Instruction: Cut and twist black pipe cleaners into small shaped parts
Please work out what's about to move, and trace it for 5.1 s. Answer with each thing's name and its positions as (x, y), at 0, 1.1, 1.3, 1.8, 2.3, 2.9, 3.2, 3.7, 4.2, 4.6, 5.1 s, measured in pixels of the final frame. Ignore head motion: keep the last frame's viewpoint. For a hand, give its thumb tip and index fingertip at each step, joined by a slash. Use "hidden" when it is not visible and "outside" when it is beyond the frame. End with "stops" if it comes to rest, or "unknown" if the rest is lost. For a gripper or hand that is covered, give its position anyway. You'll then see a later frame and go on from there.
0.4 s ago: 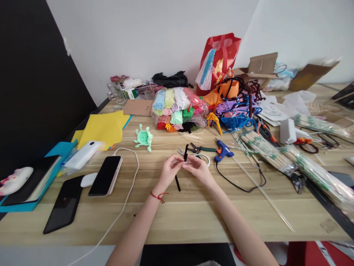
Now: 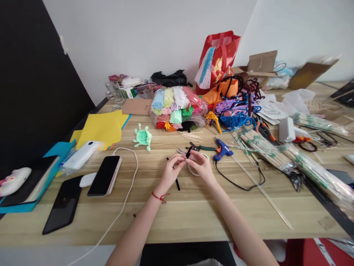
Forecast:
black pipe cleaner: (188, 154) (189, 160) (187, 159) (182, 159) (182, 160) (183, 159) stops
left hand: (186, 163)/(187, 163) (185, 163)/(184, 162) (183, 161)/(180, 158) (177, 158)/(175, 154) (182, 164)/(184, 159) (180, 163)/(179, 163) (180, 163)/(180, 163) (180, 163)/(181, 163) stops
right hand: (187, 162)/(189, 152) (194, 156)/(193, 154) (194, 156)/(193, 155) (190, 159)/(191, 161) (191, 158)/(191, 160) (189, 161)/(189, 155) (190, 161)/(189, 155) (191, 162)/(190, 155) (192, 157)/(191, 153) (191, 158)/(190, 152) (193, 157)/(193, 152)

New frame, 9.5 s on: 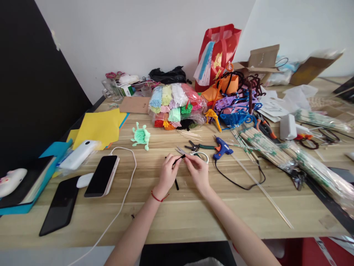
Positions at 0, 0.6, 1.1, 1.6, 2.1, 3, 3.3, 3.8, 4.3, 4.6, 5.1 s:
right hand: (187, 160)/(185, 156) (187, 160)/(185, 156) (187, 159)/(187, 158) (187, 159)/(189, 160) (193, 155)/(194, 157) (191, 156)/(192, 158) (191, 156)/(192, 157) (191, 156)/(192, 157) (187, 159)/(188, 160) (187, 158)/(188, 160) (193, 154)/(194, 155)

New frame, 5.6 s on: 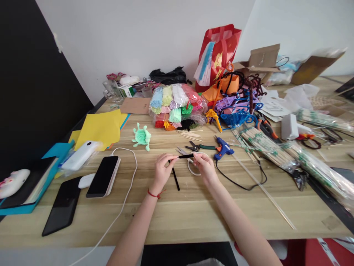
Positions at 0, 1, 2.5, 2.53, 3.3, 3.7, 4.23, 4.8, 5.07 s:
black pipe cleaner: (184, 156) (177, 153) (177, 159) (177, 159) (181, 162) (168, 153) (164, 154) stops
white-handled scissors: (188, 159) (188, 159) (188, 159) (188, 159) (188, 159) (188, 157) (184, 155) (179, 167) (180, 160)
left hand: (177, 160)/(178, 160) (179, 159)/(178, 158) (177, 157)/(176, 157) (177, 157)/(176, 158) (182, 162)/(181, 160) (167, 152)/(165, 154) (164, 151)/(166, 153) (162, 149)/(165, 147) (162, 149)/(165, 147)
right hand: (195, 154)/(195, 159) (183, 163)/(183, 164) (182, 164)/(184, 167) (182, 164)/(183, 167) (186, 159)/(185, 164) (194, 163)/(193, 155) (194, 161)/(184, 159) (180, 173)/(172, 175) (182, 168)/(183, 158)

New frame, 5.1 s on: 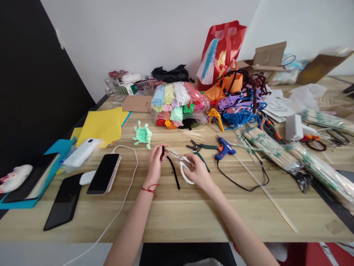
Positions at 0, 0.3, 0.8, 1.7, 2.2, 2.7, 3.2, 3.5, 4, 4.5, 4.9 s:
black pipe cleaner: (163, 153) (163, 153) (163, 153) (165, 153) (166, 153) (166, 153) (167, 154) (166, 154) (171, 153) (174, 152) (173, 153)
green-handled wire cutters: (197, 147) (197, 147) (197, 148) (216, 140) (211, 143) (211, 142) (210, 146) (195, 155) (182, 162) stops
left hand: (162, 148)/(165, 146) (163, 148)/(166, 147) (163, 148)/(166, 149) (166, 149)/(168, 150) (167, 149)/(169, 151) (167, 150)/(170, 152) (167, 149)/(169, 152) (167, 151)/(167, 153) (175, 154)/(174, 151) (173, 153)/(176, 150) (175, 155)/(176, 153)
right hand: (182, 167)/(184, 157) (193, 161)/(190, 155) (195, 158)/(196, 160) (205, 157)/(211, 158) (201, 164)/(203, 146) (210, 165)/(209, 143) (202, 162)/(200, 147) (188, 169)/(185, 163) (180, 172)/(176, 174) stops

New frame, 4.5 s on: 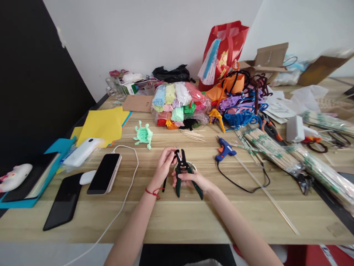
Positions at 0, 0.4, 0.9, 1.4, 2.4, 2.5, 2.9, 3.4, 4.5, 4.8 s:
black pipe cleaner: (175, 153) (174, 154) (179, 156) (179, 157) (181, 158) (181, 158) (181, 158) (177, 153) (173, 165) (177, 169)
green-handled wire cutters: (183, 165) (184, 164) (186, 162) (187, 161) (188, 161) (188, 161) (187, 161) (204, 156) (194, 160) (195, 158)
left hand: (174, 154)/(177, 151) (176, 156)/(177, 154) (179, 159)/(181, 160) (178, 159)/(180, 161) (180, 161)/(182, 162) (180, 161)/(181, 163) (179, 160)/(181, 162) (175, 153)/(177, 155) (175, 154)/(177, 155) (182, 159)/(183, 161)
right hand: (180, 177)/(175, 173) (180, 175)/(175, 174) (183, 172)/(179, 170) (182, 168)/(181, 174) (183, 167)/(181, 173) (183, 167)/(182, 173) (184, 167)/(182, 172) (195, 161)/(197, 149) (188, 167)/(193, 151) (181, 168)/(180, 162)

